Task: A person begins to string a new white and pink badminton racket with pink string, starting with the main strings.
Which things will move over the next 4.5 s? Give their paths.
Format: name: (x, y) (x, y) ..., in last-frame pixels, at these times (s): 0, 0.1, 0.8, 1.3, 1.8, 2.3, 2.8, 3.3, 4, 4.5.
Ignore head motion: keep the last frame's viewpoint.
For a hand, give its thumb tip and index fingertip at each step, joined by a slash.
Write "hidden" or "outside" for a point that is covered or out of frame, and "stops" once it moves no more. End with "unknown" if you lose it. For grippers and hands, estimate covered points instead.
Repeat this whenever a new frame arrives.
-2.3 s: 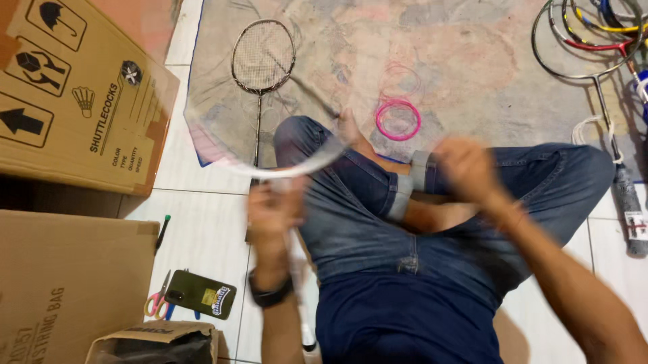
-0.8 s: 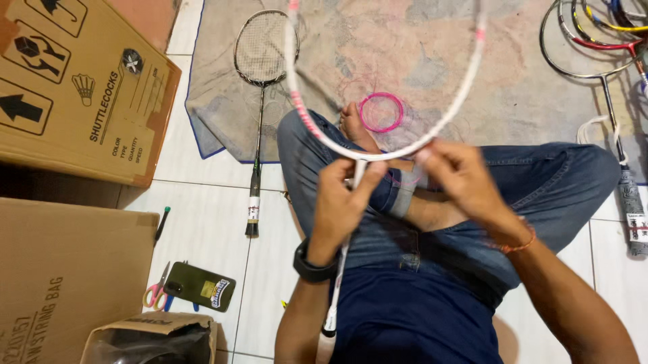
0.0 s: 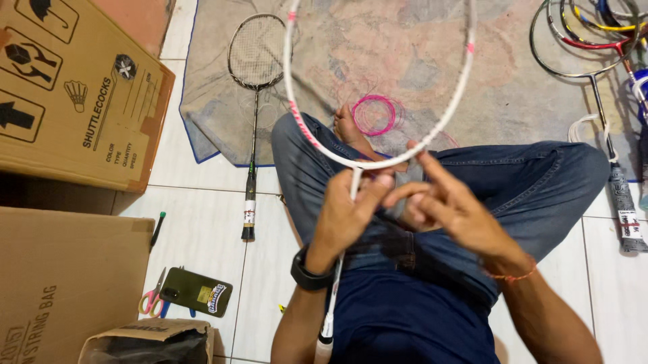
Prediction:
white and pink badminton racket: (358, 167) (369, 170) (364, 174) (371, 174) (371, 176) (371, 177) (370, 176) (372, 176) (373, 192) (374, 219)
pink racket string: (407, 126) (403, 85) (396, 92) (404, 92) (405, 95) (405, 96) (404, 96) (405, 97) (409, 104) (430, 111)
left hand: (398, 174)/(389, 191) (415, 182)/(374, 204) (403, 176)/(370, 204) (389, 182)/(377, 212) (390, 183)/(376, 213) (389, 184)/(379, 210) (391, 184)/(377, 212) (394, 180)/(387, 208) (387, 204)/(396, 181) (389, 225)/(396, 199)
right hand: (415, 204)/(404, 143) (407, 204)/(406, 143) (405, 196)/(399, 201) (402, 195)/(396, 194) (404, 198)/(398, 197) (404, 196)/(400, 196) (404, 198)/(400, 199) (403, 197)/(399, 197) (395, 193)/(385, 193) (421, 179)/(414, 179)

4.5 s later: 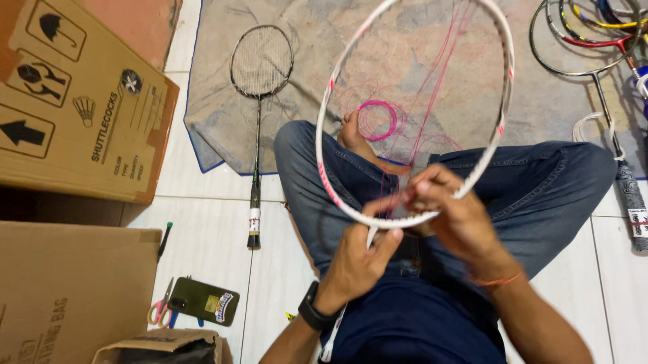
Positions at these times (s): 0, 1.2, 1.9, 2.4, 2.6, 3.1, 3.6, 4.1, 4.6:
white and pink badminton racket: (375, 224) (376, 265) (362, 250) stops
pink racket string: (427, 116) (438, 154) (410, 146) stops
left hand: (391, 231)/(396, 204) (402, 268)/(413, 269) (385, 255)/(397, 255) stops
right hand: (420, 183)/(414, 183) (490, 91)/(484, 99) (615, 56)/(613, 70) (488, 41)/(504, 25) (483, 41)/(494, 27) (486, 45)/(495, 33) (483, 44)/(495, 34) (484, 44)/(493, 36) (477, 50)/(488, 42)

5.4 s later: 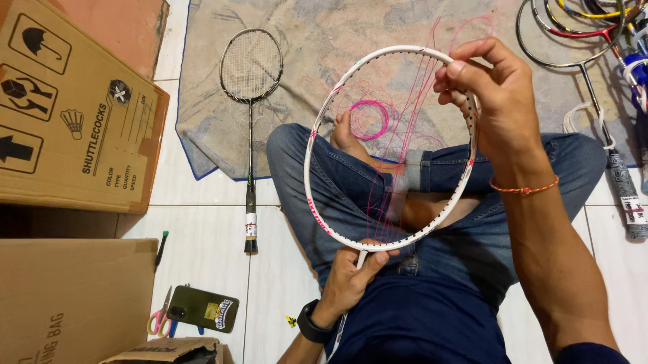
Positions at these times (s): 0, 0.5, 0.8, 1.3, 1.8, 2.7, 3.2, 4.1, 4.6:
white and pink badminton racket: (364, 249) (377, 192) (366, 189) (377, 198) (376, 197) (364, 190) (358, 174) (260, 182) (272, 179)
pink racket string: (405, 145) (415, 91) (394, 96) (410, 107) (408, 109) (393, 98) (382, 101) (323, 177) (332, 174)
left hand: (385, 253)/(397, 253) (396, 194)/(409, 197) (386, 196)/(375, 220) (395, 204)/(389, 224) (394, 202)/(398, 212) (384, 194)/(397, 208) (374, 182)/(395, 191) (279, 182)/(298, 181) (293, 179)/(307, 179)
right hand: (449, 70)/(455, 61) (455, 73)/(449, 77) (408, 187)/(409, 184) (410, 172)/(408, 170) (407, 172)/(407, 168) (395, 187)/(391, 175) (499, 227)/(503, 221) (474, 121)/(475, 117) (450, 126)/(448, 115)

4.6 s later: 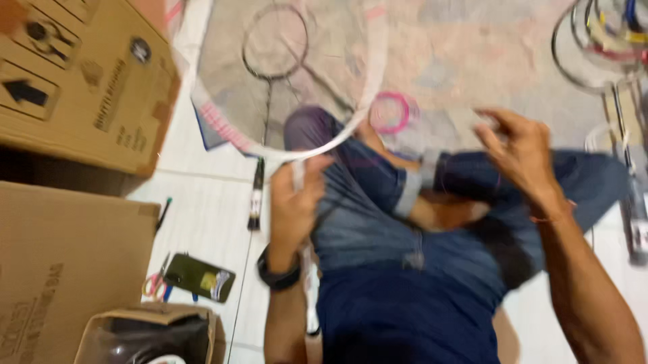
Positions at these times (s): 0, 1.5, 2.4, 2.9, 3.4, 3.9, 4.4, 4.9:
white and pink badminton racket: (297, 157) (317, 152) (382, 159) (404, 207) (387, 225) (401, 194) (379, 179) (379, 187)
pink racket string: (349, 162) (345, 146) (431, 56) (475, 100) (460, 115) (451, 96) (427, 88) (431, 92)
left hand: (319, 159)/(330, 161) (339, 158)/(351, 162) (405, 157)/(405, 183) (421, 216)/(418, 222) (404, 234)/(413, 228) (423, 201)/(444, 205) (401, 188)/(416, 196) (405, 202)/(413, 197)
right hand: (478, 128)/(478, 116) (459, 138)/(463, 128) (424, 171)/(422, 202) outside outside (473, 95)/(461, 110) (474, 156)/(449, 136) (419, 206)/(417, 207)

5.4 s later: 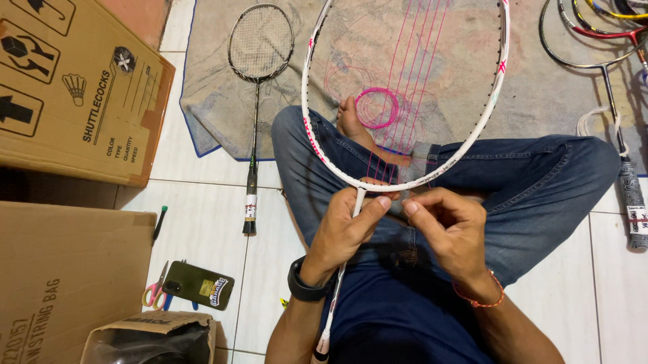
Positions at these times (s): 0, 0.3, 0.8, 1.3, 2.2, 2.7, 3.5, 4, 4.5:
white and pink badminton racket: (362, 188) (362, 188) (373, 201) (371, 235) (377, 249) (381, 243) (375, 245) (376, 242) (391, 186)
pink racket string: (408, 91) (409, 94) (423, 124) (435, 131) (455, 133) (446, 132) (443, 129) (441, 129) (442, 88)
left hand: (388, 200)/(397, 192) (388, 200)/(396, 192) (394, 207)/(401, 200) (388, 239)/(393, 234) (397, 251)/(401, 248) (398, 247)/(422, 259) (395, 251)/(418, 236) (395, 247)/(418, 252) (410, 188)/(412, 234)
right hand: (406, 203)/(404, 207) (407, 203)/(404, 209) (422, 200)/(407, 190) (463, 156)/(460, 153) (512, 78)/(501, 80) (595, 41)/(599, 45) (558, 30)/(572, 16) (528, 47)/(529, 51) (471, 84)/(468, 75)

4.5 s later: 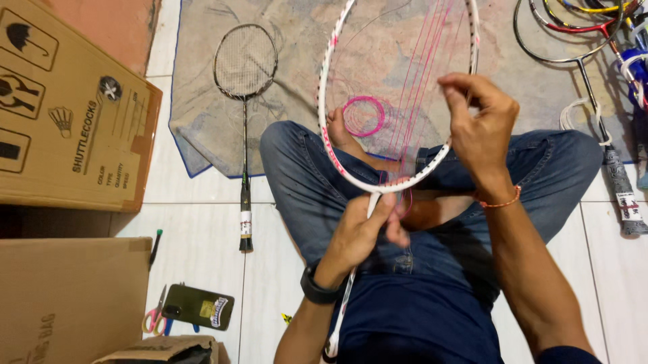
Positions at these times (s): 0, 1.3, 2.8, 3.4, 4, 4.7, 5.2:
white and pink badminton racket: (376, 191) (357, 197) (288, 184) (324, 186) (252, 185) (339, 177) (335, 195)
pink racket string: (417, 91) (394, 112) (321, 151) (362, 143) (283, 137) (378, 95) (371, 105)
left hand: (395, 192)/(401, 237) (379, 202)/(398, 196) (312, 184)/(333, 188) (349, 179)/(358, 214) (273, 181)/(295, 180) (360, 174)/(377, 174) (367, 192)/(378, 182)
right hand: (445, 86)/(441, 78) (404, 163)/(400, 160) (429, 127)/(434, 106) (393, 173)/(393, 192) (441, 136)/(443, 146) (372, 195)/(393, 217) (402, 189)/(389, 203)

